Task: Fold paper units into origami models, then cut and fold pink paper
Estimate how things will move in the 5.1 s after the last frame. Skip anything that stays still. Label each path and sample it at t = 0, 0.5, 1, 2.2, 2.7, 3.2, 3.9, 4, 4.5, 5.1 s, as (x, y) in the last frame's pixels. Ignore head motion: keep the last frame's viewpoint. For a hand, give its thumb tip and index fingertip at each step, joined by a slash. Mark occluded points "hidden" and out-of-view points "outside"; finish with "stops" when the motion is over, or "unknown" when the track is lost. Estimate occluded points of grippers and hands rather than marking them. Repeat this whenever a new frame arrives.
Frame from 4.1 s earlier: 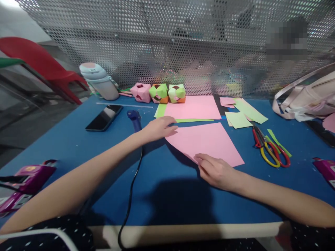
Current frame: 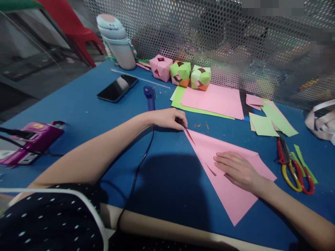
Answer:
left hand: (183, 129)/(186, 129) (186, 129)/(186, 131) (186, 130)/(186, 131) (192, 132)/(185, 130) (191, 131)/(185, 130) (190, 130)/(186, 130) (201, 146)/(203, 144) (202, 151)/(205, 147) (202, 155)/(204, 149) (202, 155)/(203, 149)
right hand: (224, 171)/(214, 165) (224, 175)/(215, 171) (224, 180)/(215, 175) (222, 183)/(218, 180) (222, 185)/(217, 181) (224, 187)/(216, 182) (225, 186)/(216, 180) (226, 186)/(217, 180) (228, 186)/(217, 180) (229, 187)/(217, 181)

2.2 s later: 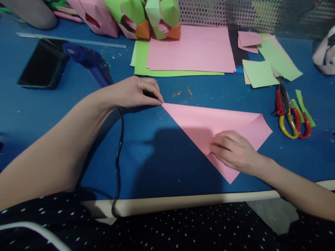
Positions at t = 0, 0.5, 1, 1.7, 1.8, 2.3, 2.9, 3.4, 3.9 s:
left hand: (166, 104)/(163, 103) (166, 103)/(163, 103) (165, 102)/(163, 103) (183, 119)/(187, 115) (186, 124)/(190, 118) (188, 128)/(189, 121) (188, 128)/(189, 121) (195, 130)/(189, 120) (196, 131)/(189, 119)
right hand: (214, 151)/(210, 149) (215, 153)/(209, 151) (217, 155)/(209, 151) (218, 154)/(208, 150) (218, 153)/(209, 150) stops

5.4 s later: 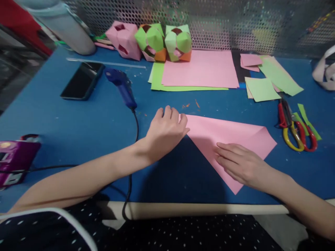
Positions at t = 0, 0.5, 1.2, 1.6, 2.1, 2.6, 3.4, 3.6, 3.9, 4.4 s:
pink paper sheet: (228, 143) (229, 144) (230, 144) (230, 144) (233, 150) (231, 147) (230, 150) (231, 147) (229, 145) (232, 150)
left hand: (188, 128)/(183, 119) (207, 160)/(208, 159) (209, 166)/(215, 164) (209, 167)/(214, 164) (213, 179)/(211, 167) stops
right hand: (226, 165)/(215, 160) (225, 164)/(215, 159) (225, 166)/(213, 160) (228, 158)/(214, 150) (185, 141)/(181, 123) (241, 140)/(245, 115) (180, 135)/(167, 119) (203, 141)/(190, 122) (244, 147)/(240, 124) (209, 150)/(195, 127)

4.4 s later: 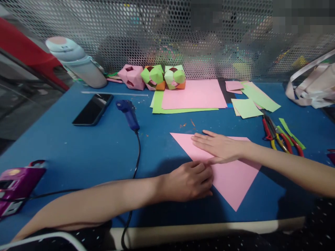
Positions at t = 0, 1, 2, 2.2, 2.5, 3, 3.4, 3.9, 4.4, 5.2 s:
pink paper sheet: (226, 163) (228, 168) (270, 42) (242, 126) (240, 157) (209, 146) (217, 135) (207, 130) stops
left hand: (212, 194)/(210, 181) (210, 185)/(209, 176) (231, 86)/(220, 77) (234, 133)/(219, 126) (221, 149)/(215, 147) (191, 137)/(198, 133) (195, 156)/(197, 150) (190, 137)/(187, 137) (187, 134)/(184, 128) (183, 135)/(180, 128)
right hand: (205, 164)/(191, 143) (234, 148)/(227, 136) (283, 118)/(265, 113) (256, 136)/(259, 111) (264, 148)/(258, 137) (236, 142)/(231, 142) (235, 138)/(230, 135) (233, 131)/(234, 136) (228, 129)/(231, 132) (228, 131)/(230, 133)

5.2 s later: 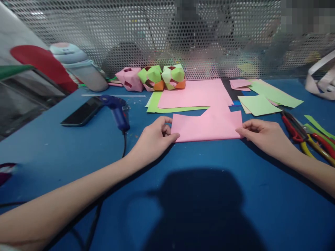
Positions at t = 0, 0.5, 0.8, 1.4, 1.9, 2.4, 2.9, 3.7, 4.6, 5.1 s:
left hand: (179, 135)/(175, 126) (175, 137)/(170, 129) (175, 136)/(174, 134) (177, 136)/(178, 139) (177, 136)/(179, 138) (176, 138)/(178, 139) (180, 140)/(202, 138) (178, 141)/(198, 140) (171, 151)/(176, 142) (199, 170)/(197, 151)
right hand: (237, 130)/(240, 134) (237, 130)/(241, 132) (238, 132)/(242, 128) (237, 132)/(239, 127) (239, 132)/(237, 132) (239, 133)/(236, 135) (232, 136)/(211, 134) (231, 139)/(212, 138) (245, 139)/(236, 131) (218, 176)/(213, 142)

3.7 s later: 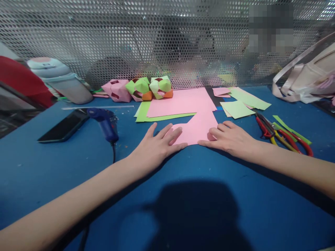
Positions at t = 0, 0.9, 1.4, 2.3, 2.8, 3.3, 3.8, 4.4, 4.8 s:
left hand: (168, 147)/(187, 144) (161, 156)/(166, 148) (189, 171)/(187, 154) (199, 167)/(200, 151) (201, 169)/(202, 152) (189, 179)/(182, 154) (197, 181)/(196, 156) (195, 173)/(195, 158) (196, 171)/(196, 157)
right hand: (216, 140)/(199, 141) (226, 139)/(219, 133) (206, 174)/(201, 144) (259, 121)/(261, 117) (216, 157)/(210, 134) (213, 174)/(217, 143) (200, 178)/(193, 146) (214, 163)/(210, 141) (223, 154)/(216, 135)

